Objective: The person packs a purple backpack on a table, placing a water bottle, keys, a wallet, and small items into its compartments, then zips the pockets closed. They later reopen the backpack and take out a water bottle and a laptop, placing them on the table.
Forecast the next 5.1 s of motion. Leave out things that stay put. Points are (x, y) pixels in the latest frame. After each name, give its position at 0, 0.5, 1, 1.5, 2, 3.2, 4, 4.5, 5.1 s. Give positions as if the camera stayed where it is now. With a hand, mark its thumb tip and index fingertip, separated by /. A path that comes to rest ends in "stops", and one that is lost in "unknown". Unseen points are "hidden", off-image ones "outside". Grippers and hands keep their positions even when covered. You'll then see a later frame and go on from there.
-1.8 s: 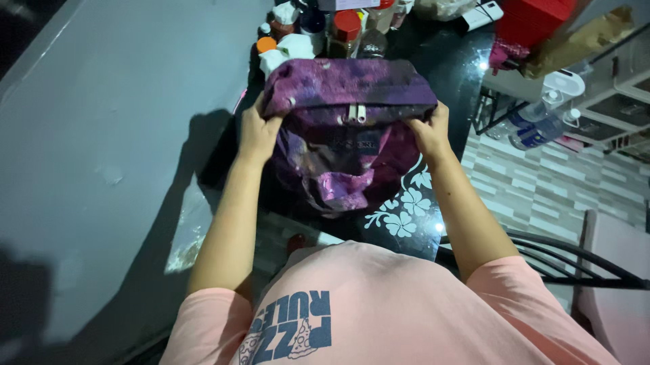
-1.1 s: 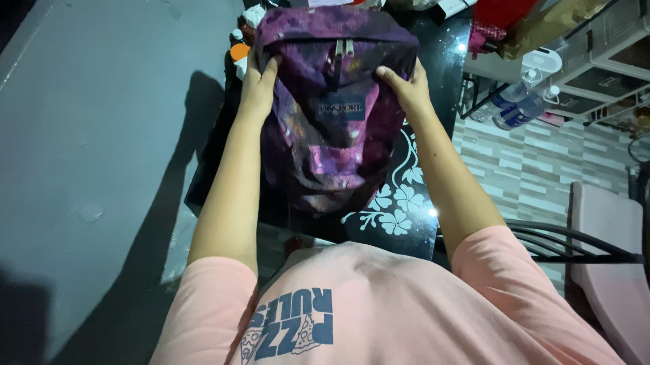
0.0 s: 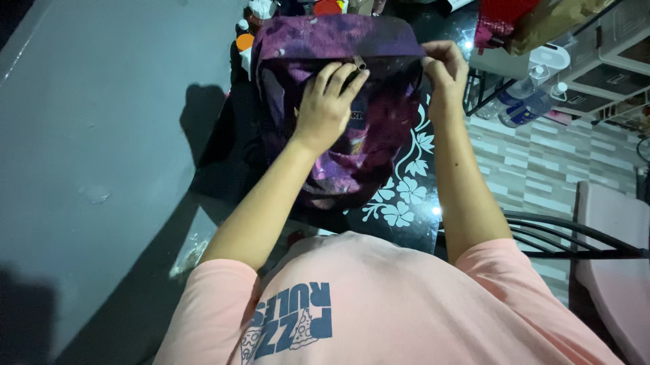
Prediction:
purple galaxy-print backpack: (337, 109) (337, 104) (335, 104) (333, 105) (333, 104) (356, 181) stops
left hand: (345, 100)/(364, 73) (356, 116)/(362, 81) (328, 105)/(334, 86) (252, 51)/(246, 51) (258, 74)/(252, 72) (316, 233)/(287, 211) (280, 333)/(248, 312) (290, 342)/(263, 318) (357, 156)/(364, 125)
right hand: (422, 62)/(426, 49) (429, 70)/(431, 71) (419, 67)/(423, 62) (300, 130)/(289, 91) (303, 134)/(294, 93) (408, 219)/(412, 188) (432, 303)/(453, 278) (430, 321)/(448, 294) (400, 169)/(396, 140)

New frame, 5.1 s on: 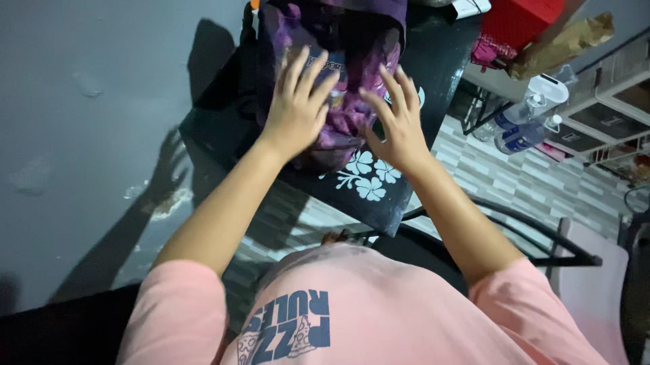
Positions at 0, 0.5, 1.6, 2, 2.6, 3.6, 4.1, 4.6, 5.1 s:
purple galaxy-print backpack: (333, 73) (326, 51) (313, 64) (313, 65) (317, 70) (320, 77) (315, 69) (321, 75) (324, 75)
left hand: (326, 106)/(335, 74) (311, 10)/outside outside (262, 7)/outside outside/(257, 5) outside outside (323, 29)/(327, 13) (325, 11)/(326, 8)
right hand: (366, 129)/(363, 95) (368, 25)/outside (393, 9)/(394, 18) (397, 7)/(396, 22) (391, 23)/(406, 17) (415, 26)/(405, 30) (357, 43)/(358, 41) (340, 33)/(347, 45) (420, 47)/(425, 69)

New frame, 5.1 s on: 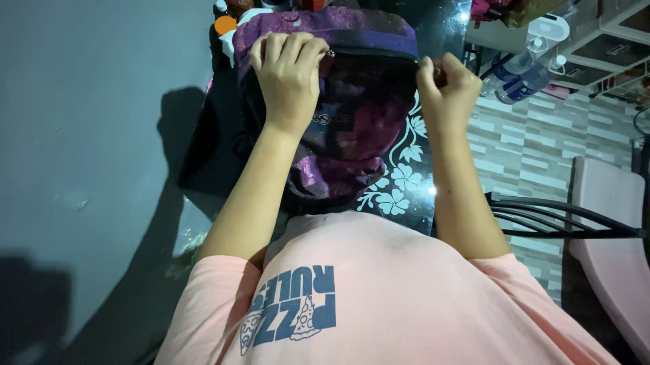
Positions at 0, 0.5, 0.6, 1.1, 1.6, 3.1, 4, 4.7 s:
purple galaxy-print backpack: (330, 106) (320, 108) (320, 107) (321, 108) (322, 106) (316, 110) (274, 80) (267, 67)
left hand: (323, 48)/(324, 46) (406, 79)/(408, 68) (406, 81)/(411, 69) (394, 83)/(393, 83) (364, 110)/(363, 99) (220, 98)/(223, 113) (199, 98)/(207, 101) (194, 86)/(202, 95)
right hand: (426, 59)/(435, 80) (431, 70)/(431, 91) (431, 70)/(431, 91) (409, 112)/(412, 130) (401, 117)/(406, 123) (347, 69)/(346, 64) (308, 57)/(295, 32) (316, 61)/(312, 27)

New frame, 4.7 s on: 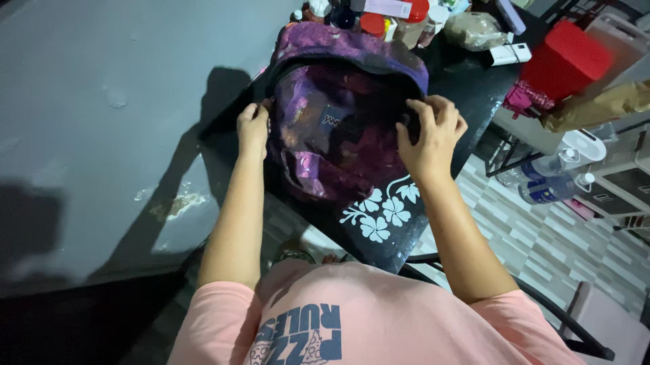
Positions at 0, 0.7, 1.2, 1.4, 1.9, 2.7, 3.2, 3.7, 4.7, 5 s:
purple galaxy-print backpack: (343, 112) (341, 110) (344, 117) (344, 119) (344, 139) (362, 167) (372, 174) (376, 173) (360, 168) (346, 165)
tall clear bottle with wide white lid: hidden hidden hidden hidden hidden (307, 164) (310, 172) (314, 171) (476, 203) (535, 218)
left hand: (267, 103)/(271, 113) (259, 105)/(264, 109) (259, 126)/(259, 130) (259, 121)/(251, 113) (260, 106)/(269, 105) (305, 174)/(293, 128) (306, 205)/(295, 143) (309, 212)/(294, 148) (310, 198)/(301, 162) (320, 206)/(312, 170)
right hand: (399, 128)/(410, 101) (398, 130)/(409, 100) (403, 127)/(414, 100) (404, 125)/(413, 104) (399, 172)/(393, 161) (356, 224)/(358, 215) (306, 191)/(332, 154) (299, 176)/(329, 150) (468, 209)/(527, 175) (512, 216)/(581, 200)

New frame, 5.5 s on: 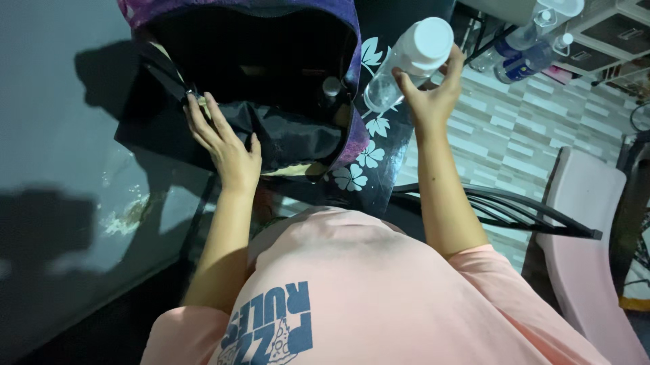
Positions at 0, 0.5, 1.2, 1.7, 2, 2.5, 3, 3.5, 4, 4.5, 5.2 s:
purple galaxy-print backpack: (259, 81) (256, 91) (259, 75) (266, 79) (265, 91) (264, 98) (256, 85) (249, 77) (249, 88) stops
tall clear bottle with wide white lid: (408, 63) (391, 57) (360, 57) stops
small water bottle with blue label: (329, 93) (329, 93) (329, 93) (331, 101) (328, 106) (321, 115) (410, 100) (387, 109) (372, 102) (362, 102) (362, 102)
left hand: (257, 134)/(207, 96) (252, 142)/(228, 101) (266, 134)/(265, 94) (273, 143)/(289, 113) (271, 150)/(293, 130) (274, 152)/(290, 131) (266, 131)/(280, 98) (265, 124)/(274, 81) (263, 126)/(271, 85) (257, 123)/(262, 81) (211, 106)/(227, 59)
right hand: (396, 72)/(444, 44) (379, 64)/(424, 36) (343, 105)/(338, 85) (326, 119)/(340, 96) (323, 127)/(335, 111) (313, 124)/(341, 95) (408, 112)/(461, 81) (380, 115)/(412, 84) (361, 107)/(393, 84) (366, 100)/(411, 75) (270, 198)/(255, 158)

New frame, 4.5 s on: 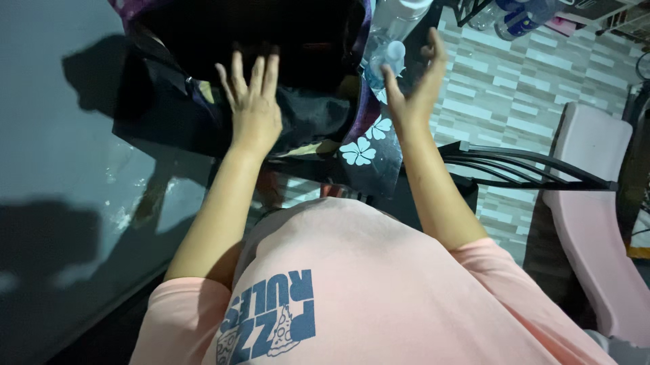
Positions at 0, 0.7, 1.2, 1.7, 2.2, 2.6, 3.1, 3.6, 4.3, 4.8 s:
purple galaxy-print backpack: (262, 63) (256, 65) (264, 73) (252, 75) (237, 61) (234, 59) (245, 57) (251, 60) (180, 37) (180, 37)
black laptop: hidden hidden hidden hidden hidden (219, 6) (219, 6) (222, 11) outside (164, 4)
left hand: (270, 101)/(273, 54) (223, 85)/(238, 30) (215, 88)/(232, 35) (217, 88)/(225, 37) (189, 38)/(170, 7) (146, 5)/outside outside outside (163, 28)/outside (147, 36)/(120, 6)
right hand: (383, 67)/(432, 34) (288, 177)/(270, 137) (300, 112)/(300, 104) (276, 103)/(266, 84) outside outside outside outside (294, 30)/outside (280, 42)/(282, 9)

